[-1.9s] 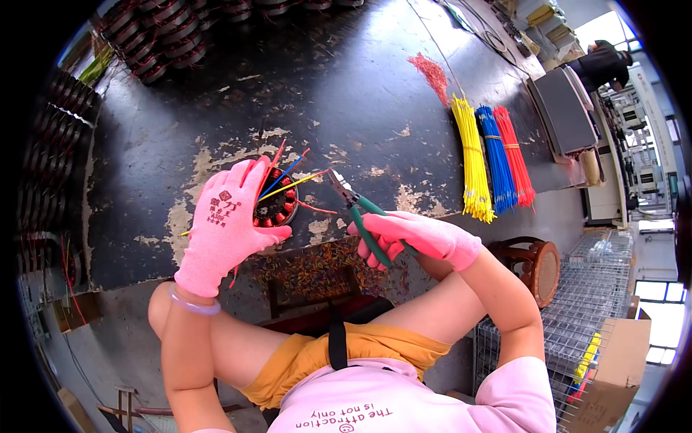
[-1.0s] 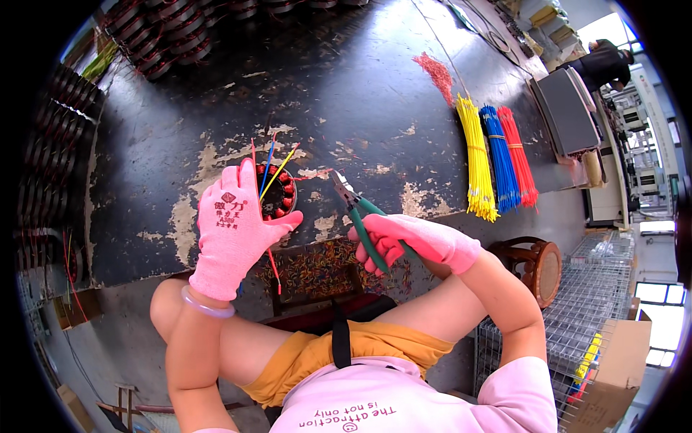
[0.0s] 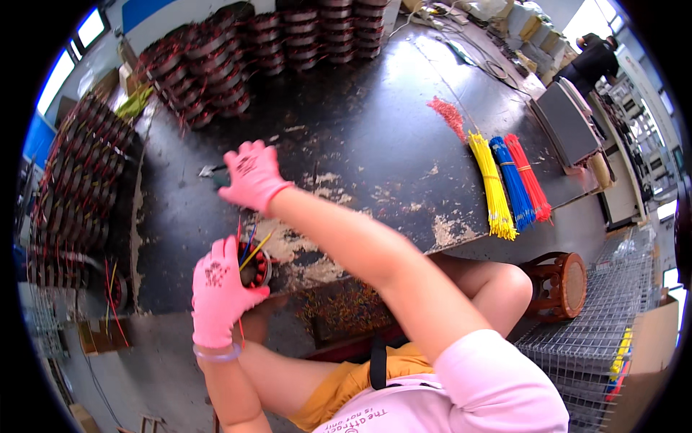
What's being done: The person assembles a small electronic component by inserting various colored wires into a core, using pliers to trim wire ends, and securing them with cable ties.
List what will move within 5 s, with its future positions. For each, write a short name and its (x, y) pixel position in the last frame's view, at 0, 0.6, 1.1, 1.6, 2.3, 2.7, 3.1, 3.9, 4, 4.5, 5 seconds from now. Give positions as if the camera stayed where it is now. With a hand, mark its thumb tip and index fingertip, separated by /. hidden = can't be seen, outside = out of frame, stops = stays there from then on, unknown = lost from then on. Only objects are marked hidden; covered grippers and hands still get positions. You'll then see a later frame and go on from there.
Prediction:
stator core with three colored leads: (249, 268) (251, 268) (244, 273) (249, 272) (258, 259) (102, 289) (112, 284) (117, 280) (114, 282) (107, 286) (107, 286)
left hand: (263, 291)/(235, 239) (257, 295)/(234, 241) (254, 304)/(229, 251) (257, 302)/(234, 247) (282, 278)/(248, 237) (126, 299)/(92, 255) (123, 291)/(97, 262) (132, 290)/(99, 258) (129, 294)/(99, 259) (148, 258)/(116, 233) (227, 260)/(202, 223)
right hand: (223, 192)/(236, 161) (353, 233)/(342, 189) (337, 183)/(325, 150) (370, 109)/(385, 89) (419, 137)/(427, 116) (390, 195)/(387, 163) (396, 196)/(390, 164) (397, 198)/(392, 166) (395, 199)/(391, 166) (363, 156)/(362, 136) (238, 87)/(249, 62)

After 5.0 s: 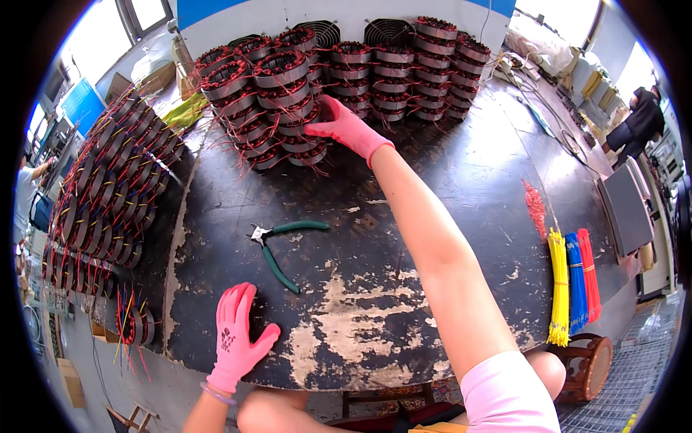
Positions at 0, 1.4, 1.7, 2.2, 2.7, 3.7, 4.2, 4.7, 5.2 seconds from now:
stack of red-wound stator cores: (296, 119) (371, 143) (428, 169) (429, 190) (421, 180) stops
red-wound stator core: (281, 69) (378, 87) (452, 116) (509, 154) (474, 315) (442, 357) (435, 351) (434, 351) (443, 367)
left hand: (275, 330)/(251, 287) (272, 320)/(252, 282) (267, 312)/(252, 278) (467, 164)/(472, 104) (415, 328)/(438, 308) (419, 360)/(424, 345) (418, 359)/(422, 340) (419, 360)/(424, 340) (534, 356)/(558, 341)
right hand: (307, 129)/(321, 99) (349, 158)/(396, 114) (395, 177)/(460, 155) (410, 230)/(442, 192) (564, 323)/(566, 327) (558, 315)/(562, 315) (566, 325)/(566, 328) (561, 313)/(563, 315) (567, 313)/(564, 314)

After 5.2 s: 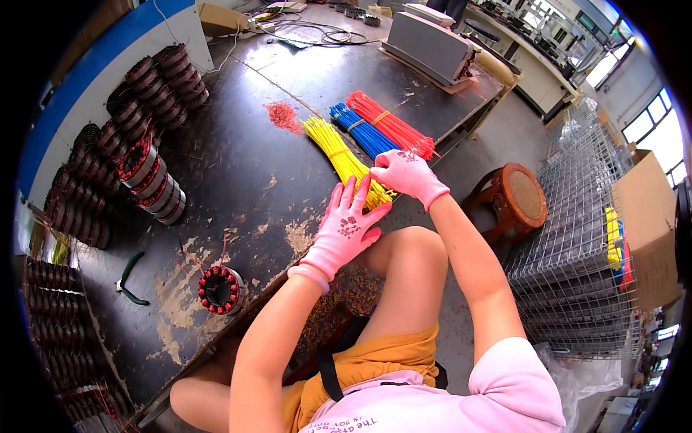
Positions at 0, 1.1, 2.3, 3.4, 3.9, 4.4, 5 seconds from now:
yellow wire: hidden (196, 317) (205, 309) (216, 311) stops
left hand: (375, 230)/(388, 201) (226, 307)/(214, 293) (216, 277)/(211, 266) (242, 284)/(238, 278) stops
right hand: (374, 171)/(380, 174) (250, 264)/(242, 252) (235, 269)/(237, 275) (245, 268)/(244, 256) (252, 274)/(250, 270) (249, 275)/(242, 261) (248, 275)/(259, 279)

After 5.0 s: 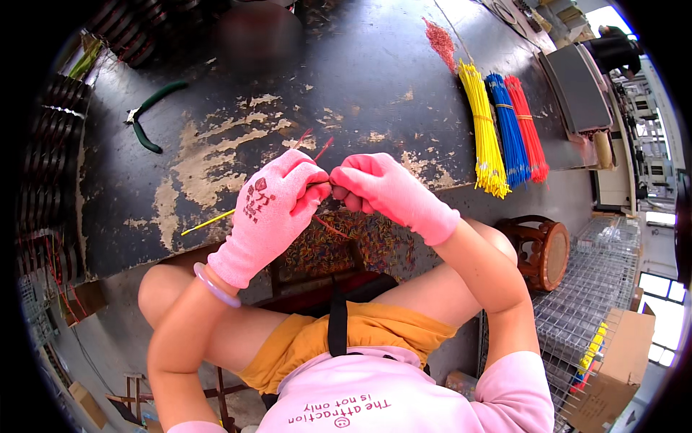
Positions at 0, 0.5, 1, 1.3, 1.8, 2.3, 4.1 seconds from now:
left hand: (318, 188)/(319, 180) (318, 184)/(318, 179) (310, 175)/(309, 167) (307, 186)/(307, 177) (311, 185)/(311, 175) (317, 190)/(316, 183) outside
right hand: (330, 179)/(335, 189) (369, 171)/(365, 150) (343, 182)/(342, 154) (320, 181)/(316, 189) (325, 169)/(321, 188) (343, 189)/(354, 184) (520, 180)/(516, 179)

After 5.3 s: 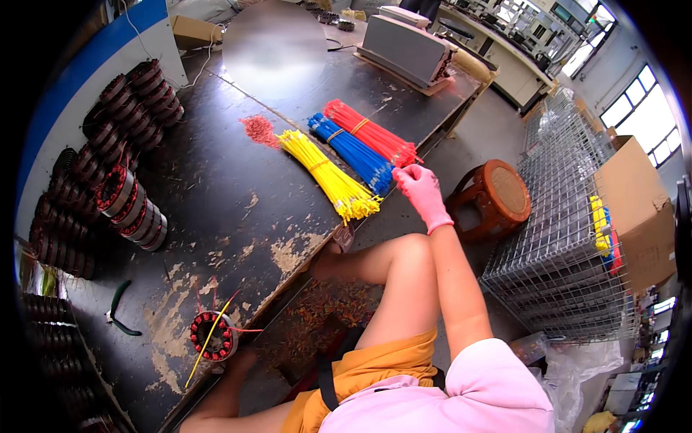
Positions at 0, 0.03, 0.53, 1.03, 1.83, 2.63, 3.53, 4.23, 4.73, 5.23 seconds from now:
blue wire: hidden hidden (412, 160) (211, 313) (205, 338) stops
left hand: (251, 357)/(248, 356) (249, 358)/(247, 357) (271, 393)/(270, 391) (206, 328)/(195, 313) (222, 309)/(217, 301) (233, 311)/(225, 305) (237, 312)/(231, 306) stops
right hand: (390, 168)/(391, 177) (387, 167)/(388, 176) (430, 166)/(428, 164) (231, 307)/(223, 291) (238, 305)/(236, 302) (233, 296)/(231, 293) (246, 300)/(240, 294) (248, 306)/(250, 310) (244, 304)/(250, 301) (251, 294)/(260, 297)

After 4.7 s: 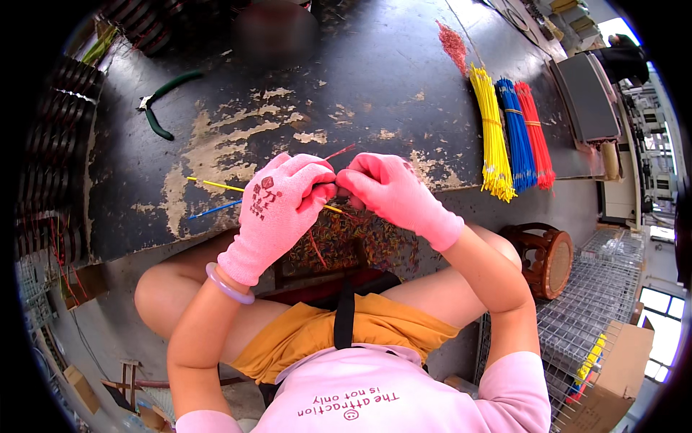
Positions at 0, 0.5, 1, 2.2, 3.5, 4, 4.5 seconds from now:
red wire: hidden hidden hidden hidden hidden (548, 158) (252, 183)
left hand: (326, 190)/(326, 179) (324, 191)/(327, 182) (325, 191)/(327, 180) (325, 192)/(327, 184) (283, 171)/(297, 152) (277, 172)/(290, 149) (345, 192)/(373, 179)
right hand: (340, 184)/(342, 185) (361, 181)/(363, 189) (338, 189)/(348, 184) (353, 178)/(355, 181) (544, 165)/(544, 168) (559, 200)/(557, 204) (405, 207)/(394, 197)

